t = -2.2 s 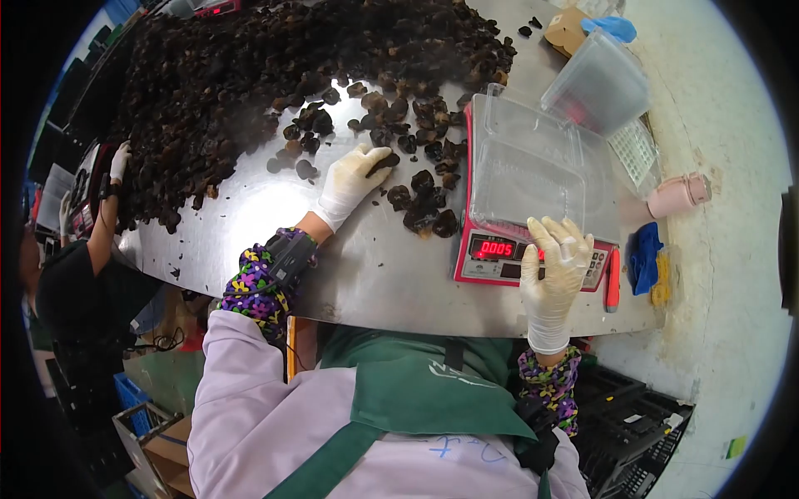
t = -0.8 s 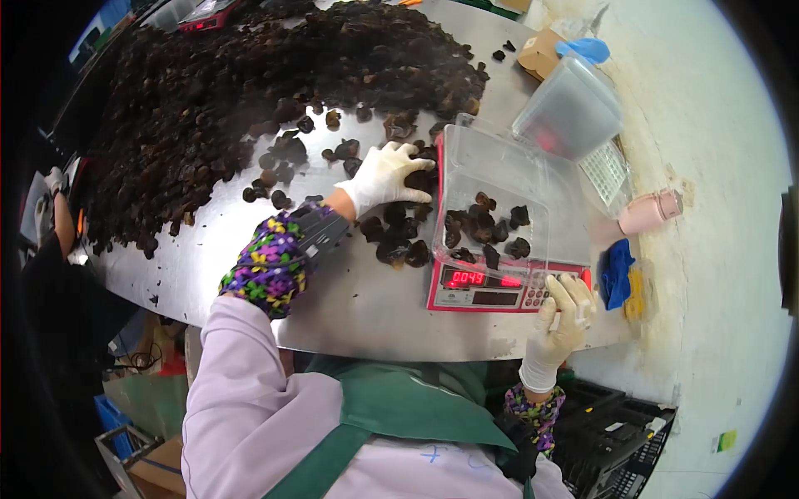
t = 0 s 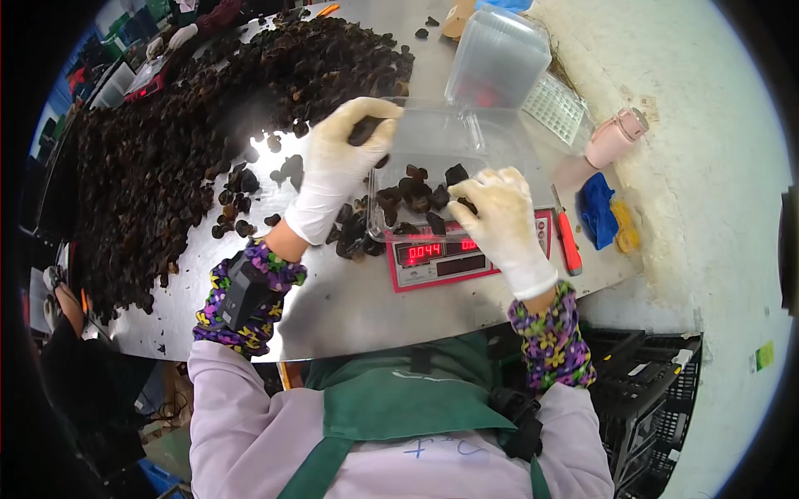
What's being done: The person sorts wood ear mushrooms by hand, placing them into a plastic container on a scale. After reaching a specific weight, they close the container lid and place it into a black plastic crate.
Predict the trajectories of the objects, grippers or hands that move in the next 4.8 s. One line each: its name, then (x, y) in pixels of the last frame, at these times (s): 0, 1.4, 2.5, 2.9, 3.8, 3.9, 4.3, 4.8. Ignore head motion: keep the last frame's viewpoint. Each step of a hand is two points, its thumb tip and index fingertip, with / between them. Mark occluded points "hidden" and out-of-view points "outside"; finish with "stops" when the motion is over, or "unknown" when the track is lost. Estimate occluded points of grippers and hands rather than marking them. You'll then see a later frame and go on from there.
handful of wood ear mushrooms: (355, 233) (355, 233) (355, 233) (355, 233) (355, 233) (355, 233) (368, 235) (337, 248)
left hand: (388, 125)/(395, 116) (429, 203)/(436, 196) (357, 264)/(363, 264) (206, 391)/(204, 392) (310, 255)/(305, 247) (325, 276)/(318, 261) (385, 256)/(377, 222) (344, 243)/(343, 233)
right hand: (454, 203)/(457, 192) (474, 211)/(479, 200) (364, 302)/(378, 267) (449, 246)/(444, 236) (499, 241)/(490, 235) (494, 237)/(485, 230) (496, 238)/(488, 232) (485, 233)/(478, 226)

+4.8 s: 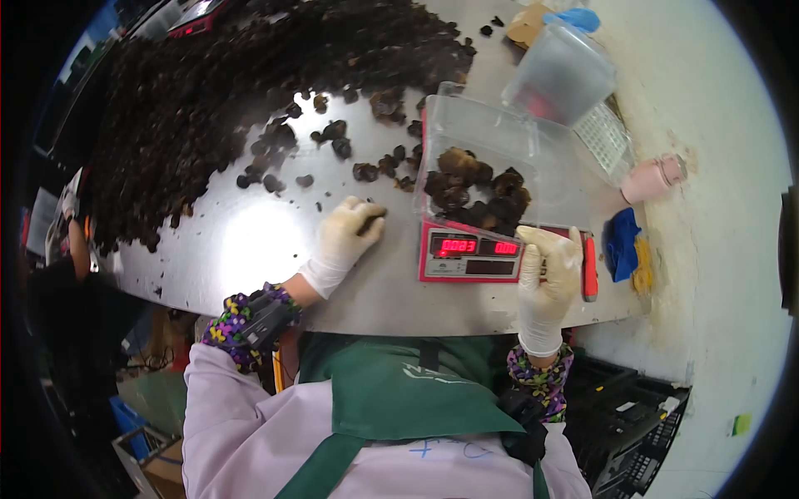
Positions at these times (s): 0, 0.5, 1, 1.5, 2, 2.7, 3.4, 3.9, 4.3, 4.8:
handful of wood ear mushrooms: (370, 223) (512, 198) hidden hidden hidden hidden hidden hidden hidden hidden
handful of wood ear mushrooms: (388, 107) (388, 107) (388, 107) (392, 91) (378, 110) (490, 187) hidden hidden hidden hidden
left hand: (378, 221)/(379, 210) (505, 219)/(506, 191) (364, 140)/(352, 108) (403, 98)/(397, 77) (386, 106)/(386, 105) (495, 220)/(524, 163) (458, 189)/(459, 181) (467, 170)/(479, 142) (505, 154)/(522, 144) (510, 182)/(530, 163)
right hand: (530, 242)/(526, 234) (539, 254)/(536, 244) (555, 266)/(551, 257) (567, 253)/(562, 244) (572, 259)/(568, 248) (563, 276)/(563, 268) (512, 247)/(516, 230) (537, 186)/(539, 171) (574, 174)/(569, 173) (565, 206)/(572, 200)

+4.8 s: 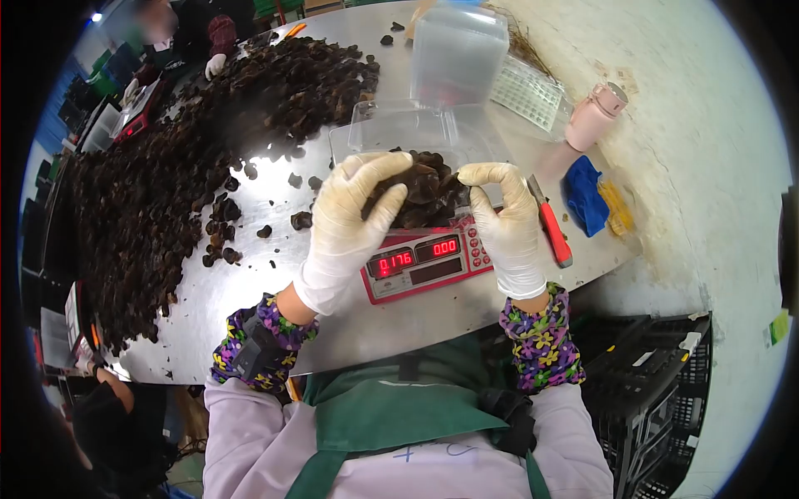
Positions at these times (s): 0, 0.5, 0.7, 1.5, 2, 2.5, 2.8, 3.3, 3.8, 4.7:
left hand: (395, 189)/(405, 163) (315, 220)/(314, 199) (278, 243)/(275, 227) (287, 250)/(285, 236) (300, 247)/(298, 233) (342, 223)/(340, 202) (346, 223)/(344, 205) (337, 207)/(326, 184) (347, 176)/(353, 168) (185, 383)/(178, 375)
right hand: (469, 187)/(470, 179) (477, 207)/(467, 196) (485, 207)/(477, 199) (517, 210)/(510, 213) (518, 209)/(507, 210) (451, 212)/(455, 203) (476, 176)/(474, 170) (470, 104)/(452, 112) (501, 144)/(485, 134) (513, 162)/(497, 152)

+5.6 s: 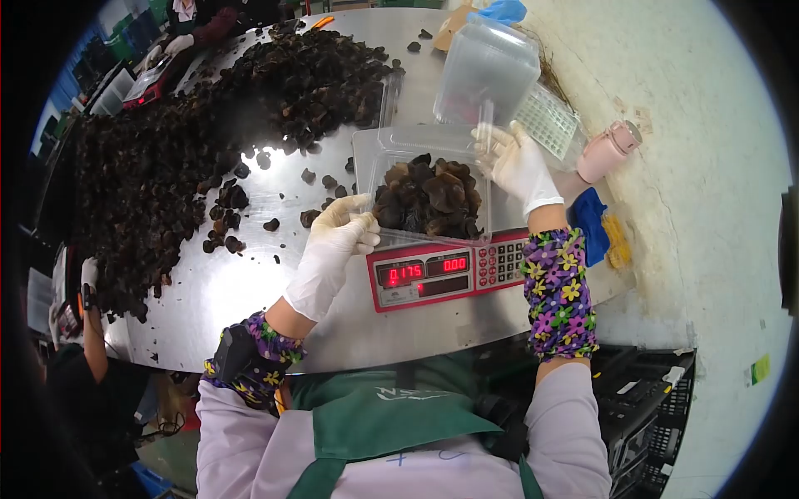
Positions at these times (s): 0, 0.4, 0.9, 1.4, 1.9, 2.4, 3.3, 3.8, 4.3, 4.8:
clear plastic clamshell container: (429, 182) (430, 197) (440, 220) (632, 361) (608, 497) hidden hidden hidden hidden hidden
clear plastic clamshell container: hidden hidden hidden hidden hidden hidden (562, 25) (423, 185) stops
left hand: (366, 213)/(367, 199) (366, 216)/(370, 209) (377, 262)/(372, 253) (498, 386)/(514, 337) (413, 282)/(420, 270) (279, 321)/(278, 312) (279, 243)/(277, 231) (303, 227)/(304, 212) (176, 362)/(159, 349) (322, 208)/(323, 188)
right hand: (510, 122)/(483, 126) (482, 229)/(485, 221) (494, 258)/(501, 262) (642, 387)/(674, 352) (636, 468)/(635, 467) (626, 126)/(618, 108) (577, 24)/(575, 28) (430, 256)/(430, 234) (410, 310)/(402, 302) (446, 328)/(436, 322)

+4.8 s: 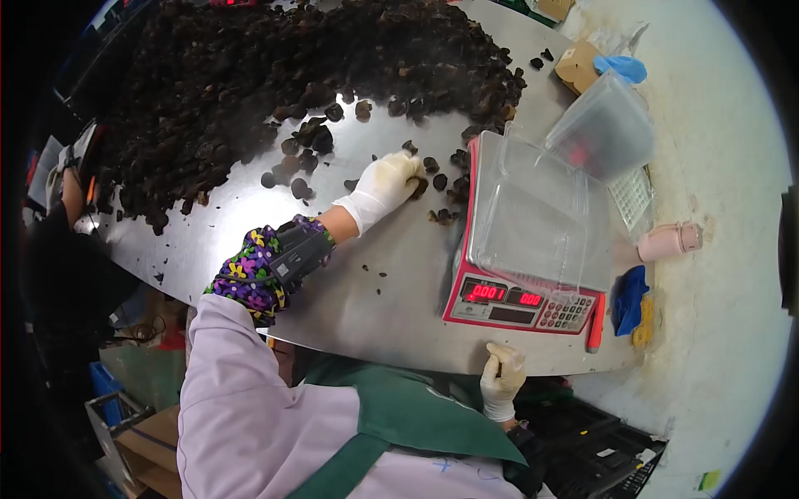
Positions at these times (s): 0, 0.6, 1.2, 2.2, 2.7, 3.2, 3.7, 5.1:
handful of wood ear mushrooms: (418, 185) (462, 176) (436, 145) (525, 231) stops
left hand: (415, 190)/(423, 170) (462, 199)/(463, 156) (437, 152)/(441, 145) (453, 185)/(453, 182) (498, 206)/(510, 166) (402, 261)/(410, 215) (432, 202)/(430, 172) (433, 284)/(447, 239)

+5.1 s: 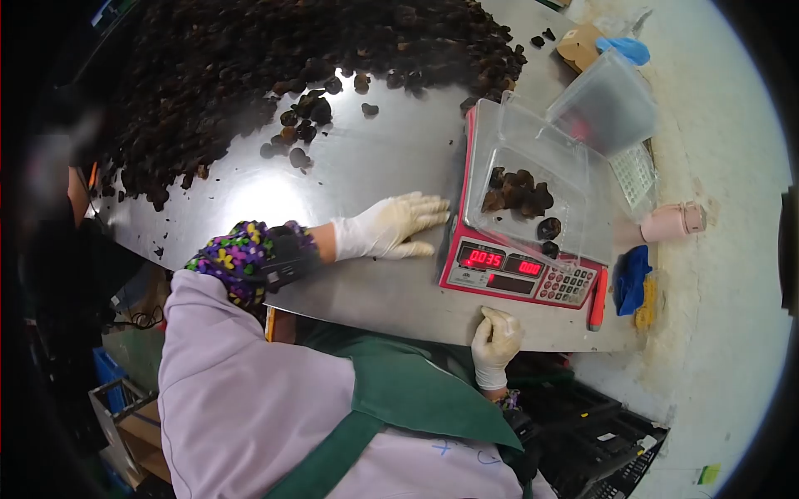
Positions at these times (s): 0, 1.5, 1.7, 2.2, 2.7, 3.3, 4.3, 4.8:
left hand: (430, 250)/(445, 206) (149, 205)/(142, 193) (185, 99)/(170, 89) (221, 58)/(202, 65) (300, 72)/(288, 66) (372, 230)/(382, 201) (352, 80)/(351, 70) (401, 78)/(405, 74)
right hand: (488, 319)/(486, 311) (408, 327)/(401, 306) (378, 326)/(373, 288) (393, 309)/(378, 283) (383, 301)/(376, 275) (388, 302)/(382, 274) stops

